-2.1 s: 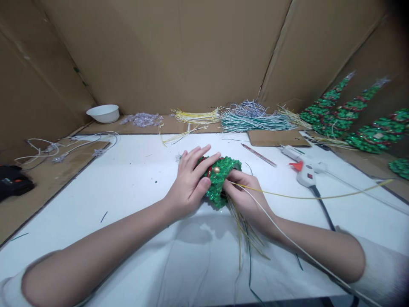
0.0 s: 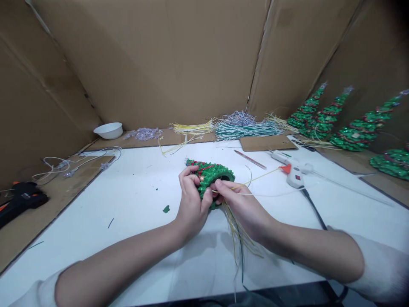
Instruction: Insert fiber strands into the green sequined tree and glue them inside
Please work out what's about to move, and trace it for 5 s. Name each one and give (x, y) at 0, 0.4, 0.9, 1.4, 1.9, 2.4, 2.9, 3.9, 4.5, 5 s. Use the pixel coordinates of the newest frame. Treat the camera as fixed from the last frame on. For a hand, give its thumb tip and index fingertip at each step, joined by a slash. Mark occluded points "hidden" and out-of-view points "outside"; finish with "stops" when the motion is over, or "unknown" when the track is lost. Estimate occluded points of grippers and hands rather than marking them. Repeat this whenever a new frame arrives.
green decorated Christmas tree: (208, 175) (205, 172) (189, 166) (177, 168) (186, 174) (180, 171) stops
white hot glue gun: (293, 169) (293, 169) (293, 169) (294, 159) (296, 142) (231, 172) (225, 175) stops
yellow and white strand pair: (251, 187) (240, 191) (213, 168) (204, 165) (212, 196) (219, 200) (218, 199) (220, 207) stops
left hand: (208, 187)/(202, 185) (201, 181)/(196, 177) (171, 164)/(172, 165) (156, 165)/(161, 168) (168, 171)/(169, 170) (163, 170)/(166, 165) stops
right hand: (215, 179)/(207, 191) (211, 176)/(198, 190) (249, 179)/(242, 173) unknown

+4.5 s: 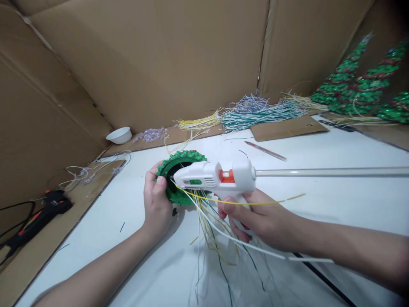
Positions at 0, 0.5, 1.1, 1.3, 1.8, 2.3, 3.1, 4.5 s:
green decorated Christmas tree: (180, 173) (180, 173) (180, 174) (179, 173) (182, 175) (184, 177) (187, 174) (191, 173)
white hot glue gun: (224, 181) (226, 179) (252, 173) (305, 153) (321, 138) (310, 152) stops
yellow and white strand pair: (230, 213) (229, 213) (224, 206) (221, 197) (223, 197) (221, 197) (188, 194) (186, 189)
left hand: (160, 174)/(167, 164) (160, 175)/(166, 165) (156, 173)/(165, 169) (152, 172)/(163, 170) (157, 174)/(164, 167) (158, 176)/(165, 167) (167, 177)/(169, 174) (172, 179)/(173, 180)
right hand: (218, 205)/(228, 223) (223, 200)/(224, 218) (249, 187)/(232, 201) (310, 159)/(261, 168) (310, 138)/(317, 155) (320, 133)/(328, 144) (185, 192)/(174, 192) (184, 187)/(176, 189)

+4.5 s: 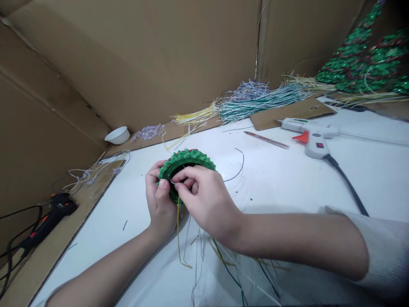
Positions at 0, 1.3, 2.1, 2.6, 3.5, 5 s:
right hand: (178, 183)/(170, 186) (176, 184)/(172, 192) (184, 189)/(174, 186) (181, 184)/(176, 186) (181, 190)/(168, 186) (177, 194)/(172, 193)

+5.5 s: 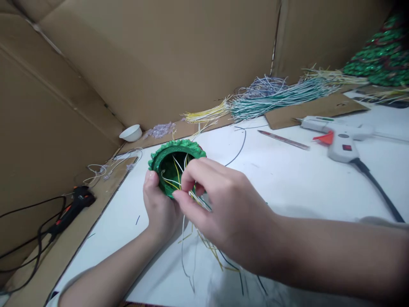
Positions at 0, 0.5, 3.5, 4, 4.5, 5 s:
green decorated Christmas tree: (187, 168) (184, 168) (180, 171) (191, 173) (206, 176) (216, 170)
yellow and white strand pair: (195, 199) (199, 216) (199, 222) (207, 224) (223, 232) (238, 236)
right hand: (181, 189)/(184, 199) (180, 195)/(166, 181) (182, 180)/(192, 182) (201, 194)/(210, 193) (225, 205)/(234, 200) (233, 209)/(238, 204)

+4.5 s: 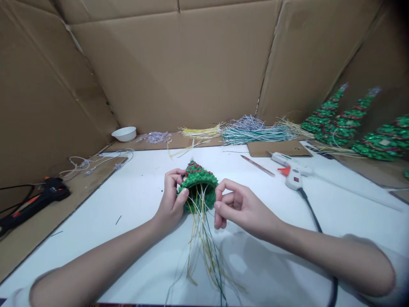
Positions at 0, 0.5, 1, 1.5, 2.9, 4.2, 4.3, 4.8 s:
green decorated Christmas tree: (199, 183) (210, 179) (210, 179) (210, 179) (210, 179) (207, 182) (206, 182) (210, 172)
yellow and white strand pair: (204, 235) (217, 235) (217, 235) (217, 235) (217, 235) (217, 235) (214, 233) (211, 231)
left hand: (186, 187)/(183, 186) (192, 208)/(186, 196) (215, 204)/(219, 204) (216, 206)/(219, 209) unknown
right hand: (213, 205)/(220, 203) (218, 210)/(222, 207) (226, 214)/(224, 209) (231, 217)/(222, 213) (230, 210)/(225, 210) (216, 163)/(213, 179) (212, 164)/(210, 180) (221, 150)/(211, 167)

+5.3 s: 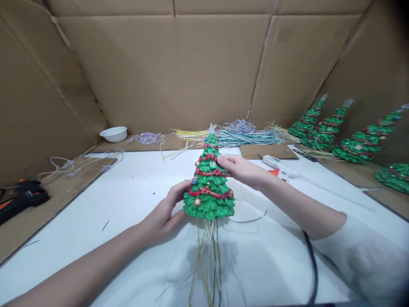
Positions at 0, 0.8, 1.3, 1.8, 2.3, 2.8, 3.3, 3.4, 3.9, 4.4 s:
green decorated Christmas tree: (210, 183) (211, 191) (211, 188) (213, 187) (214, 188) (215, 188) (207, 183) (206, 184) (203, 188) (201, 190)
yellow and white strand pair: (208, 252) (206, 260) (203, 259) (205, 261) (205, 261) (201, 259) (185, 237) (183, 238) (176, 246) (174, 250)
left hand: (187, 209)/(193, 181) (190, 219)/(186, 181) (186, 209)/(200, 208) (191, 214)/(203, 207) (185, 212)/(199, 212) (183, 207)/(200, 203) (184, 191)/(187, 176) (182, 189)/(187, 177) (187, 189)/(184, 180) (182, 187)/(182, 183)
right hand: (216, 156)/(207, 169) (219, 153)/(204, 165) (219, 152)/(206, 164) (218, 152)/(205, 166) (219, 152)/(206, 167) (218, 152)/(210, 166) (219, 155)/(216, 171) (219, 156)/(214, 172) (217, 162)/(211, 178) (216, 164)/(210, 179)

